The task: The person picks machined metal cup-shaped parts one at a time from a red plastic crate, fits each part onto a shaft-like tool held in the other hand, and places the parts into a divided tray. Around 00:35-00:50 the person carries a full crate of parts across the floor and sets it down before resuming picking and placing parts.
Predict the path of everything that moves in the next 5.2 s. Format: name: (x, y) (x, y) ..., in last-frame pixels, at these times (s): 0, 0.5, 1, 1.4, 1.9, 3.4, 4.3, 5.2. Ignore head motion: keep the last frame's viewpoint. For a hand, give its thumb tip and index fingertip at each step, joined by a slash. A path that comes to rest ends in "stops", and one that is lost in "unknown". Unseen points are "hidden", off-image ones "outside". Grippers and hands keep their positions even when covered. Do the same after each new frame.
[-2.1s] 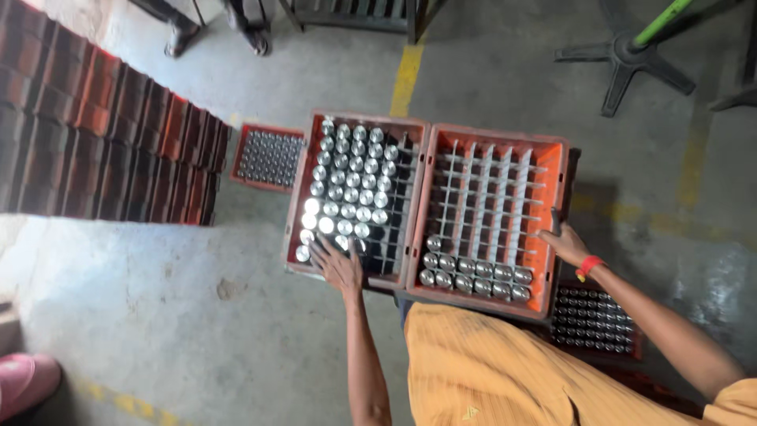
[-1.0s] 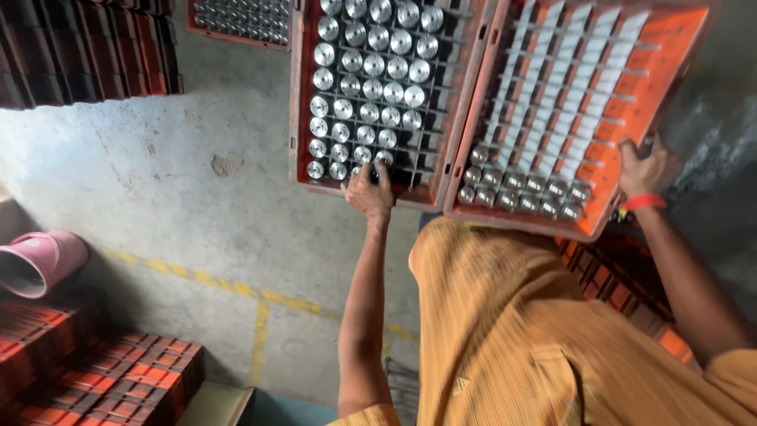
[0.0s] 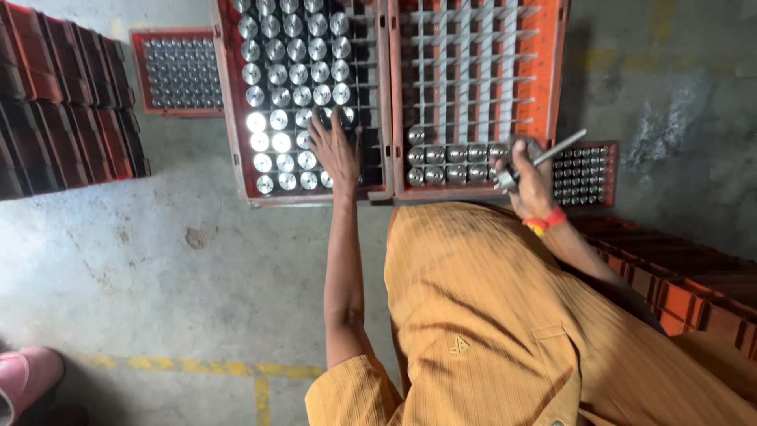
metal shaft tool with cylindrical head: (535, 162) (534, 166) (501, 138) (511, 150) (570, 129) (506, 151) (538, 140) (530, 157)
machined metal cup part: (345, 116) (336, 150) (452, 178) (468, 181) (431, 143) (434, 130) stops
machined metal cup part: (341, 93) (341, 93) (341, 93) (341, 93) (341, 93) (447, 180) (467, 177) (452, 129)
left hand: (359, 126)/(335, 105) (365, 146)/(341, 136) (464, 184)/(452, 169) (480, 193)/(468, 175) (429, 163)/(421, 129) (461, 186)/(448, 182) (486, 192)/(467, 168) (347, 66)/(318, 45)
right hand: (519, 139)/(511, 143) (516, 152)/(507, 150) (477, 124)/(466, 126) (481, 139)/(469, 140) (552, 106)/(547, 103) (484, 137)/(474, 137) (515, 124)/(506, 121) (508, 143)/(499, 142)

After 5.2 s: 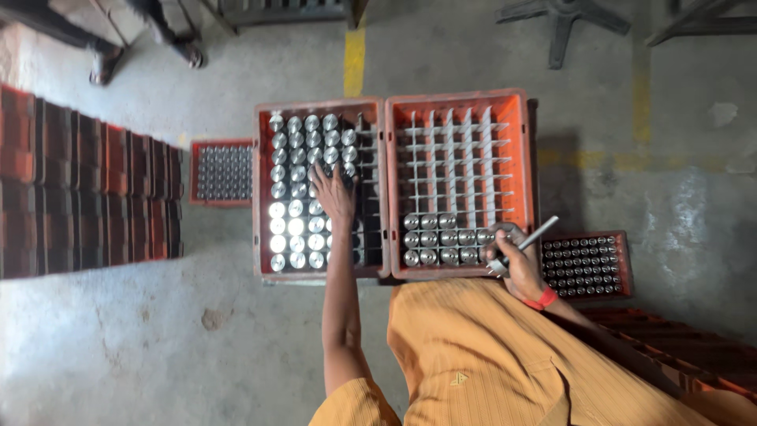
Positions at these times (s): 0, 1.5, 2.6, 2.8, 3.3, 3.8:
metal shaft tool with cylindrical head: (520, 246) (543, 226) (536, 254) (539, 255) (493, 235) (512, 235)
machined metal cup part: (349, 170) (460, 244) (507, 205) stops
machined metal cup part: (349, 154) (349, 154) (345, 153) (346, 182) (454, 261) (465, 261)
left hand: (358, 170)/(335, 155) (468, 257)/(452, 230) (360, 150)/(333, 147) (341, 193)/(337, 182) (464, 270)/(457, 261) (475, 266)/(465, 257)
right hand: (499, 233)/(491, 232) (522, 208)/(518, 204) (517, 237)/(512, 233) (520, 240)/(516, 233) (473, 220)/(465, 221) (492, 219)/(485, 218)

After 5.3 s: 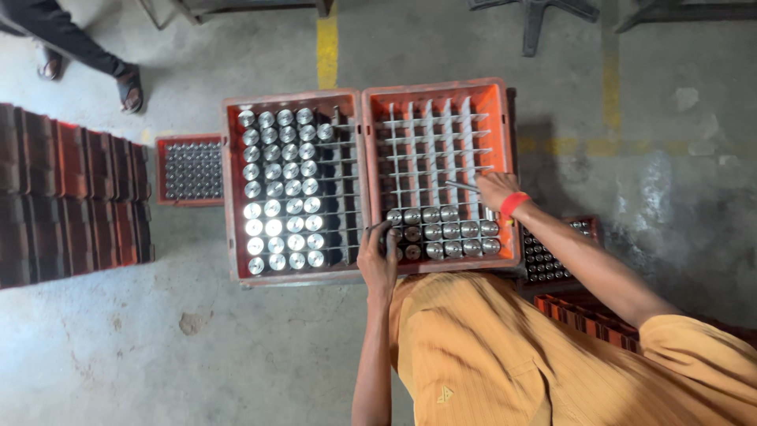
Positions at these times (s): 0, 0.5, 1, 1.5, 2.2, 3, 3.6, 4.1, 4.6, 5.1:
metal shaft tool with cylindrical head: (473, 188) (513, 209) (544, 250) (483, 230) (475, 250) (554, 222) (547, 225) (540, 226) (507, 228) (491, 229)
machined metal cup part: (486, 195) (489, 199) (489, 199) (489, 199) (489, 199) (489, 199) (493, 200) (487, 212) stops
machined metal cup part: (325, 131) (325, 131) (320, 144) (421, 260) (447, 269) (444, 224) (457, 218) (468, 213) stops
machined metal cup part: (316, 258) (316, 258) (316, 258) (316, 258) (316, 258) (316, 258) (316, 258) (316, 258) (314, 261) (362, 244)
left hand: (390, 233)/(386, 224) (335, 157)/(317, 140) (333, 146)/(311, 127) (439, 262)/(429, 256) (464, 279)/(456, 270) (454, 238)/(438, 214) (500, 210)/(492, 177) (357, 261)/(349, 238) (324, 256)/(305, 258) (378, 227)/(371, 232)
right hand: (484, 190)/(477, 179) (502, 218)/(494, 210) (526, 238)/(518, 232) (461, 222)/(453, 223) (452, 264)/(433, 240) (517, 233)/(525, 209) (512, 237)/(519, 216) (512, 234)/(510, 221) (481, 255)/(481, 229) (468, 257)/(465, 228)

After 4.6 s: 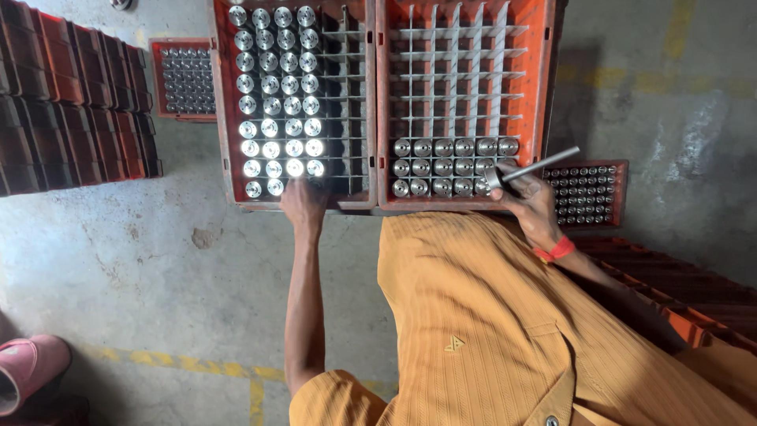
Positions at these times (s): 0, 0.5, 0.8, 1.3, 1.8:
metal shaft tool with cylindrical head: (529, 168) (510, 168) (502, 168) (492, 182) (559, 144)
machined metal cup part: (315, 187) (365, 173) (455, 194) (463, 202) (402, 132)
left hand: (327, 182)/(307, 183) (385, 156)/(378, 160) (465, 206)/(451, 195) (485, 220)/(468, 196) (393, 154)/(395, 122)
right hand: (494, 195)/(499, 167) (479, 196)/(481, 164) (469, 201)/(473, 162) (474, 219)/(470, 184) (525, 166)/(533, 141)

